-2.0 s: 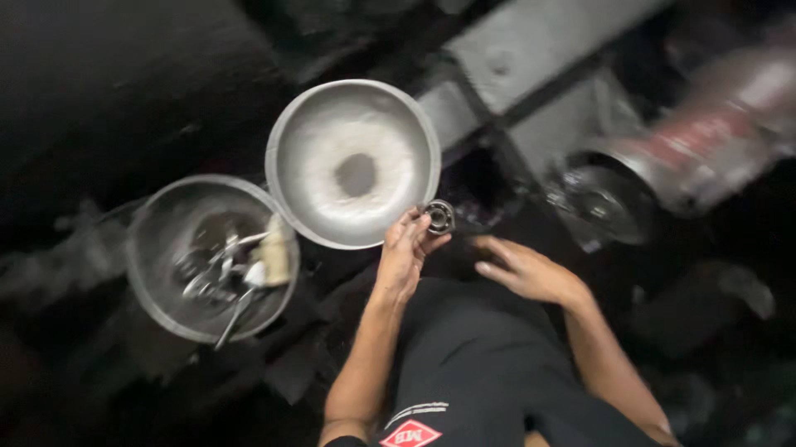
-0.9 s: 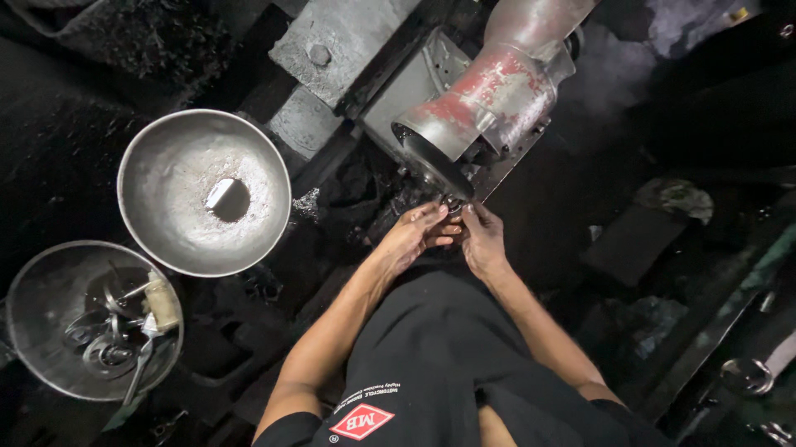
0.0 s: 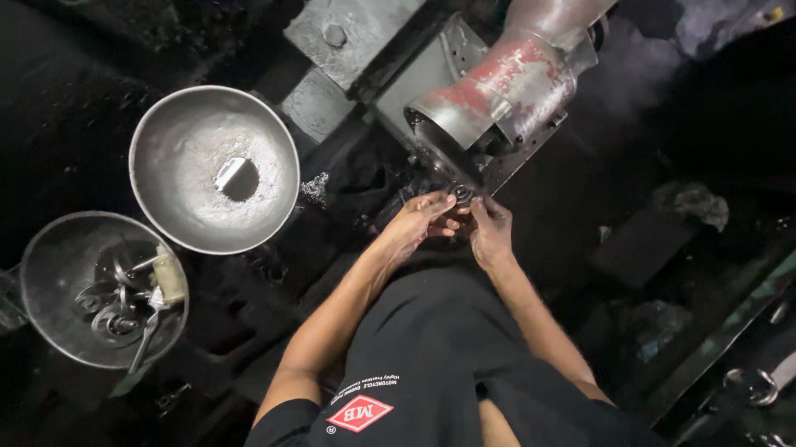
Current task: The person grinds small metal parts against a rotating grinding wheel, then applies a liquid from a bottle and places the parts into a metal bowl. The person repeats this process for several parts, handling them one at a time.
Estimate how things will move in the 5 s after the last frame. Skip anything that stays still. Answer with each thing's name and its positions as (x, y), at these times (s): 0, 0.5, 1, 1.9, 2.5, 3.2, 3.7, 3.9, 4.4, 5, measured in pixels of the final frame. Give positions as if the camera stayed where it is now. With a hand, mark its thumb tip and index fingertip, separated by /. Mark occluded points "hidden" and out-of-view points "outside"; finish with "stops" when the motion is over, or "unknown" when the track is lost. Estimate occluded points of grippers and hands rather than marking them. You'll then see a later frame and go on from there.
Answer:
small steel ball bearing: (461, 195) (466, 200) (469, 198) (471, 190) (464, 187) (449, 172) (441, 172) (449, 194) (461, 183) (465, 203)
left hand: (452, 198)/(459, 204) (454, 201)/(464, 198) (457, 199)/(465, 197) (458, 192)/(466, 192) (455, 199)/(464, 193) (446, 185)/(452, 178) (439, 183)/(445, 180) (444, 205)/(452, 208) (452, 187)/(458, 190) (448, 205)/(451, 208)
right hand: (476, 199)/(468, 200) (475, 197)/(474, 182) (479, 193)/(476, 180) (479, 183)/(478, 177) (471, 197)/(475, 173) (460, 180)/(455, 174) (446, 181)/(445, 183) (457, 199)/(454, 190) (464, 191)/(466, 179) (469, 206)/(464, 194)

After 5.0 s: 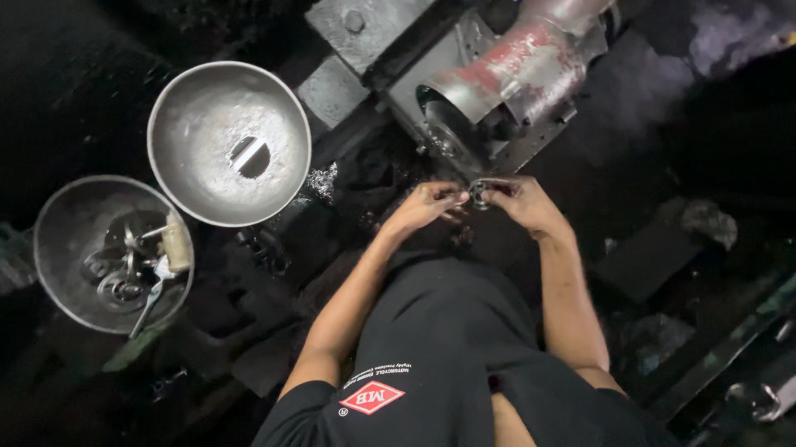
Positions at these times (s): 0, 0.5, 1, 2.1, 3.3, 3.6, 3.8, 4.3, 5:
small steel ball bearing: (480, 194) (479, 171) (471, 186) (480, 164) (469, 163) (471, 191) (476, 169) (481, 180) (478, 162)
left hand: (464, 195)/(466, 199) (462, 173)/(470, 172) (460, 193)/(461, 186) (470, 171)/(473, 170) (465, 174)/(470, 176) (461, 197)/(466, 194) (464, 175)/(470, 176) (471, 192)/(476, 188) (466, 167)/(474, 170)
right hand: (485, 196)/(480, 185) (478, 175)/(479, 170) (477, 186)/(469, 177) (481, 175)/(484, 166) (475, 174)/(472, 174) (480, 195)/(477, 179) (477, 179)/(480, 168) (490, 187)/(485, 175) (478, 172)/(480, 169)

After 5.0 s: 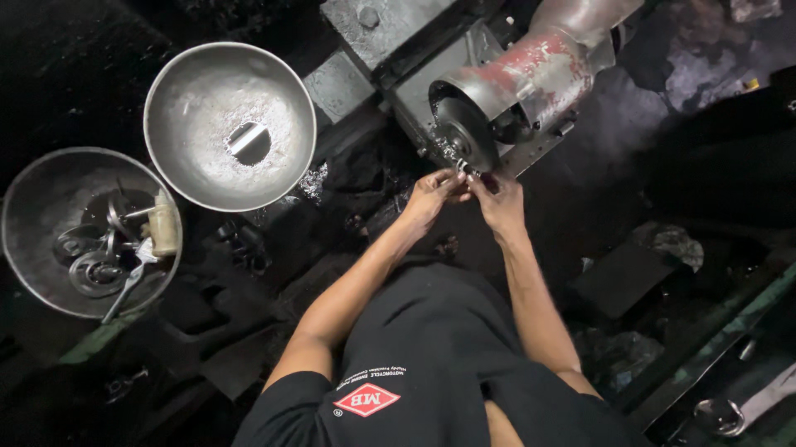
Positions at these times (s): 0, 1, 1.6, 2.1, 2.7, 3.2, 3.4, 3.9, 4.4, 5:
small steel ball bearing: (471, 170) (474, 185) (476, 182) (486, 186) (484, 181) (482, 179) (485, 178) (485, 174) (483, 169) (331, 247)
left hand: (460, 174)/(467, 177) (462, 185)/(471, 189) (461, 182)/(472, 189) (470, 186)/(477, 182) (470, 182)/(477, 179) (469, 182)/(474, 177) (472, 180)/(478, 176) (471, 176)/(478, 175) (472, 168)/(475, 162) (330, 247)/(342, 229)
right hand: (472, 180)/(473, 177) (480, 192)/(480, 185) (489, 187)/(483, 180) (501, 176)/(492, 166) (500, 172)/(488, 167) (498, 173)/(489, 166) (501, 171)/(489, 167) (501, 167)/(488, 162) (499, 154)/(483, 149) (337, 266)/(314, 244)

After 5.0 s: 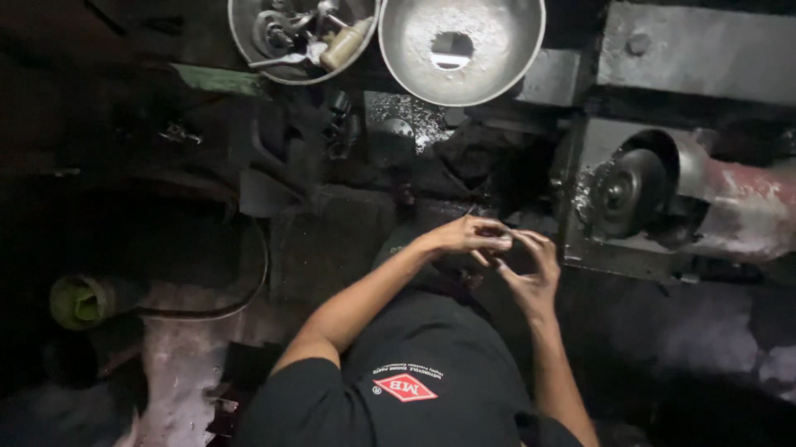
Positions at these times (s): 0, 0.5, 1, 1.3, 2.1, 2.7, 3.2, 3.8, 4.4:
small steel ball bearing: (506, 243) (333, 155) (313, 110) (354, 101) (394, 82) (397, 84) (408, 85) (398, 76) (398, 73)
dirty beige plastic squeeze bottle: (346, 45) (346, 45) (357, 92) outside (355, 8) (352, 11) outside (427, 11) (471, 92)
left hand: (503, 242)/(513, 236) (313, 127)/(346, 148) (291, 87)/(325, 105) (333, 77)/(363, 93) (383, 53)/(405, 70) (386, 54)/(403, 53) (405, 73)/(410, 56) (395, 58)/(407, 59) (404, 71)/(412, 47)
right hand: (500, 261)/(516, 234) (372, 102)/(364, 79) (379, 111)/(358, 71) outside outside outside outside outside/(440, 4) (449, 90)/(458, 69)

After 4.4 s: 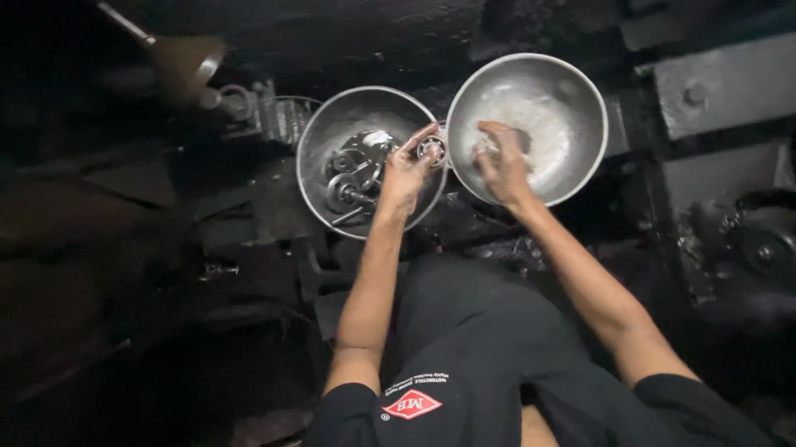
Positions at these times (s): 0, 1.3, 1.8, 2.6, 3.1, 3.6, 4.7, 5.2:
small steel ball bearing: (432, 151) (565, 222) (619, 261) (643, 267) (650, 262) (664, 256) (657, 271) (660, 270)
dirty beige plastic squeeze bottle: (500, 147) (503, 126) stops
left hand: (438, 149)/(437, 126) (556, 224)/(582, 205) (613, 265)/(611, 253) (630, 267)/(629, 270) (643, 257)/(640, 262) (668, 262)/(661, 266) (644, 264)/(641, 271) (652, 264)/(647, 272)
right hand: (480, 151)/(481, 131) (587, 218)/(563, 211) (633, 271)/(627, 257) (652, 283)/(650, 274) (652, 273)/(653, 266) (669, 275)/(667, 266) (663, 282)/(661, 274) (662, 282)/(663, 275)

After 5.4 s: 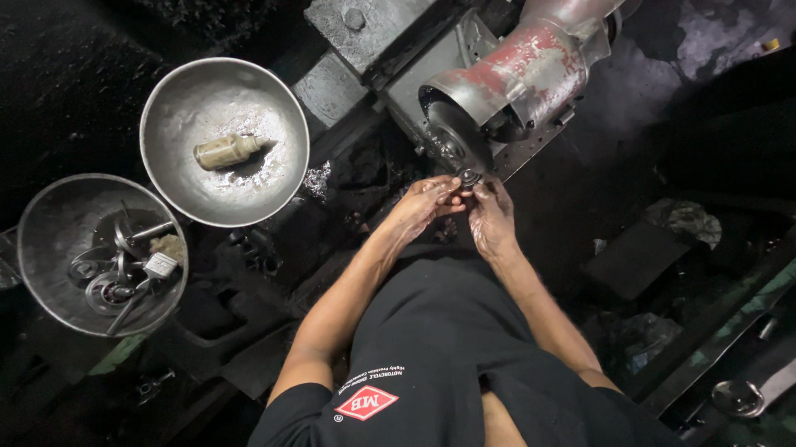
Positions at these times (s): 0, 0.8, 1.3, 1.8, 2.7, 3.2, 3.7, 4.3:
small steel ball bearing: (469, 179) (483, 180) (482, 177) (480, 172) (478, 167) (481, 178) (461, 155) (468, 158)
left hand: (457, 179)/(463, 185) (467, 184)/(477, 181) (468, 178)/(477, 177) (465, 176)/(474, 173) (465, 172)/(471, 169) (471, 191)/(480, 185) (458, 168)/(462, 166) (461, 169)/(468, 170)
right hand: (478, 188)/(477, 179) (495, 176)/(483, 170) (496, 168)/(484, 167) (495, 165)/(487, 168) (492, 160)/(485, 164) (490, 191)/(489, 172) (469, 160)/(466, 160) (472, 167)/(471, 162)

